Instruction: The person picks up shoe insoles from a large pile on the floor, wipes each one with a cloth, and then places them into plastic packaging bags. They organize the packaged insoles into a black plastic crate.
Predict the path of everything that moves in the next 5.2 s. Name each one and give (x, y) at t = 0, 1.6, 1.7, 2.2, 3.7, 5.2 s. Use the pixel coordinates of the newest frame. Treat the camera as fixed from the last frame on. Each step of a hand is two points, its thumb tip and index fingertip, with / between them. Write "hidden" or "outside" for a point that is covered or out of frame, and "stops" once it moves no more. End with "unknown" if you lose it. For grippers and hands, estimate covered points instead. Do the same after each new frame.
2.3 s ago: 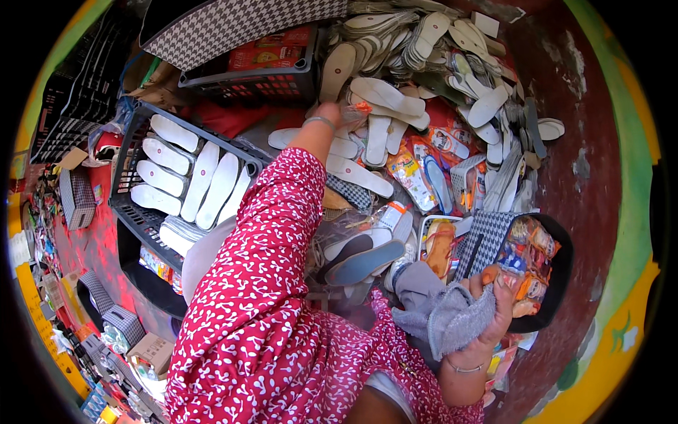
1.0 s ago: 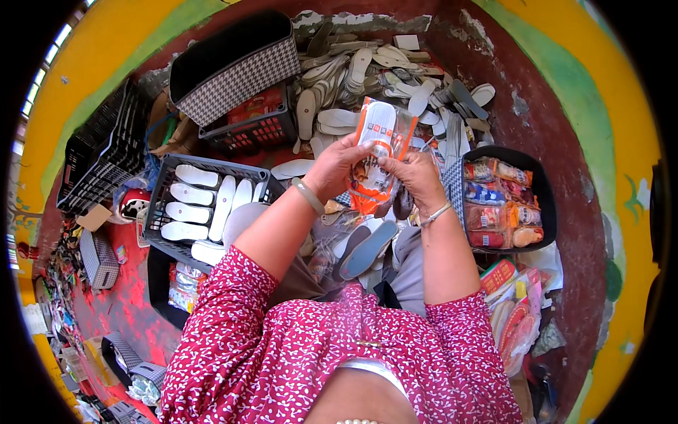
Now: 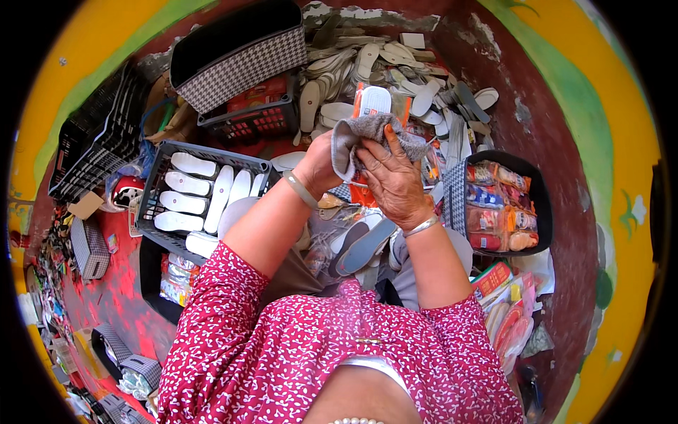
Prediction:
orange and clear insole packet: (376, 143) (385, 198) (386, 200) (380, 157) (367, 147) (361, 136)
gray wiping cloth: (366, 138) (404, 164) (415, 168) (445, 147) (436, 146) (376, 182)
left hand: (354, 125)/(379, 122) (394, 189)/(406, 176) (400, 183)/(405, 176) (372, 137)/(377, 123) (356, 117)/(364, 107) (352, 109)/(354, 106)
right hand: (366, 172)/(359, 153) (411, 140)/(415, 154) (418, 135)/(420, 153) (466, 139)/(450, 132) (466, 134)/(445, 128) (369, 176)/(361, 169)

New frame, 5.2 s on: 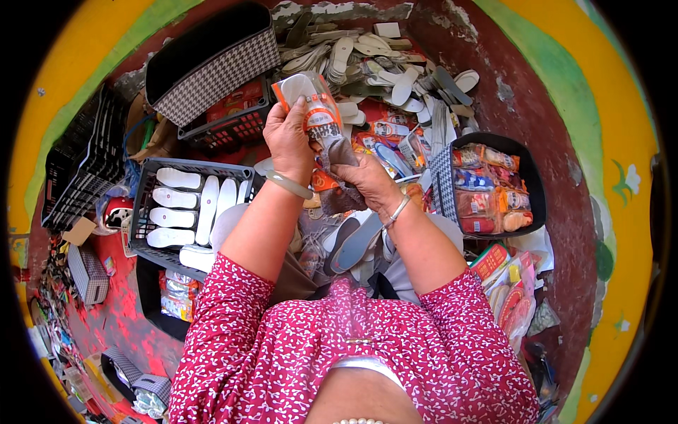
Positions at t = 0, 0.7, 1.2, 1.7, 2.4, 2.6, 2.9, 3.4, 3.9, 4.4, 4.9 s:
orange and clear insole packet: (318, 127) (353, 178) (326, 138) (361, 155) (358, 169) (349, 140) (359, 150) (365, 165) (354, 163) (345, 179) (323, 128)
gray wiping cloth: (341, 175) (369, 177) (421, 151) (381, 177) (430, 151) (416, 139) (371, 156) (399, 157) (413, 130) (361, 187) (428, 134)
left hand: (304, 101)/(306, 98) (352, 184)/(350, 173) (334, 127)/(341, 125) (362, 156)/(370, 149) (362, 161)/(370, 162) (348, 130)/(357, 129) (366, 141)/(374, 138) (375, 159)/(379, 158) (344, 173)/(334, 167) (332, 183)/(330, 181) (325, 120)/(328, 126)
right hand: (332, 169)/(324, 163) (384, 179)/(378, 175) (430, 136)/(416, 136) (368, 148)/(366, 129) (462, 116)/(449, 117) (443, 118)/(416, 117) (371, 143)/(365, 135) (404, 127)/(401, 123) (414, 129)/(409, 107) (370, 181)/(364, 177) (441, 135)/(437, 127)

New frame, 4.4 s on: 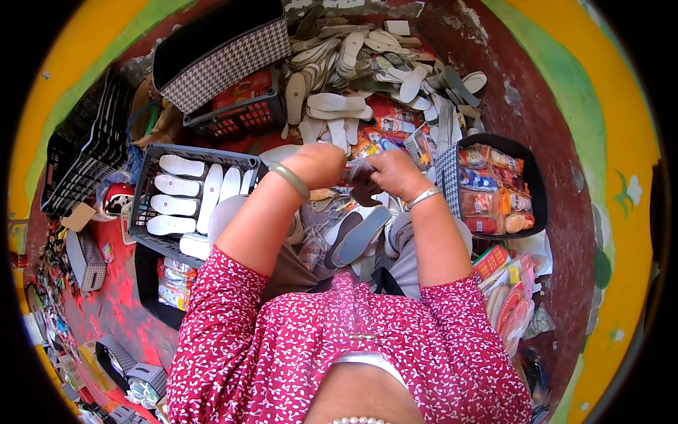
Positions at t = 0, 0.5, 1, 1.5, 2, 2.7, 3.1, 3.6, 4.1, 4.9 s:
orange and clear insole packet: (347, 172) (327, 117) (357, 128) (322, 115) (308, 93) (357, 154) (343, 120) (376, 133) (358, 120) (376, 181)
gray wiping cloth: (363, 180) (434, 130) (405, 110) (340, 147) (377, 135) (346, 135) (414, 113) (404, 121) (401, 107) (374, 120)
left hand: (334, 174)/(332, 173) (330, 109)/(333, 116) (355, 110)/(365, 114) (315, 98)/(326, 96) (292, 81)/(302, 72) (353, 123)/(372, 122) (339, 107)/(351, 96) (342, 102)/(370, 110) (355, 111)/(364, 103) (393, 161)/(404, 140)
right hand: (373, 175)/(367, 171) (447, 132)/(443, 124) (431, 113)/(413, 101) (348, 154)/(340, 146) (394, 128)/(389, 116) (369, 140)/(366, 108) (422, 118)/(419, 106) (388, 129)/(385, 116) (401, 123)/(401, 114) (383, 124)/(384, 112)

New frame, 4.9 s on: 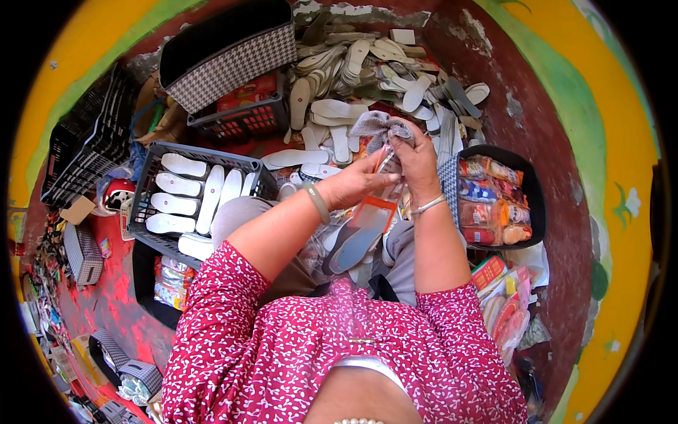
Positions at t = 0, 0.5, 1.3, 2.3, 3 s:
orange and clear insole packet: (379, 191) (364, 143) (130, 250) (206, 295) hidden
gray wiping cloth: (379, 130) (406, 128) (345, 166) (360, 203) (385, 213)
left hand: (397, 172)/(408, 151) (351, 116)/(366, 116) (122, 258)/(118, 252) (203, 274)/(199, 275) (134, 229)/(132, 220)
right hand: (389, 135)/(390, 122) (380, 145)/(381, 118) (353, 165)/(346, 155) (367, 199)/(360, 191) (420, 199)/(410, 183)

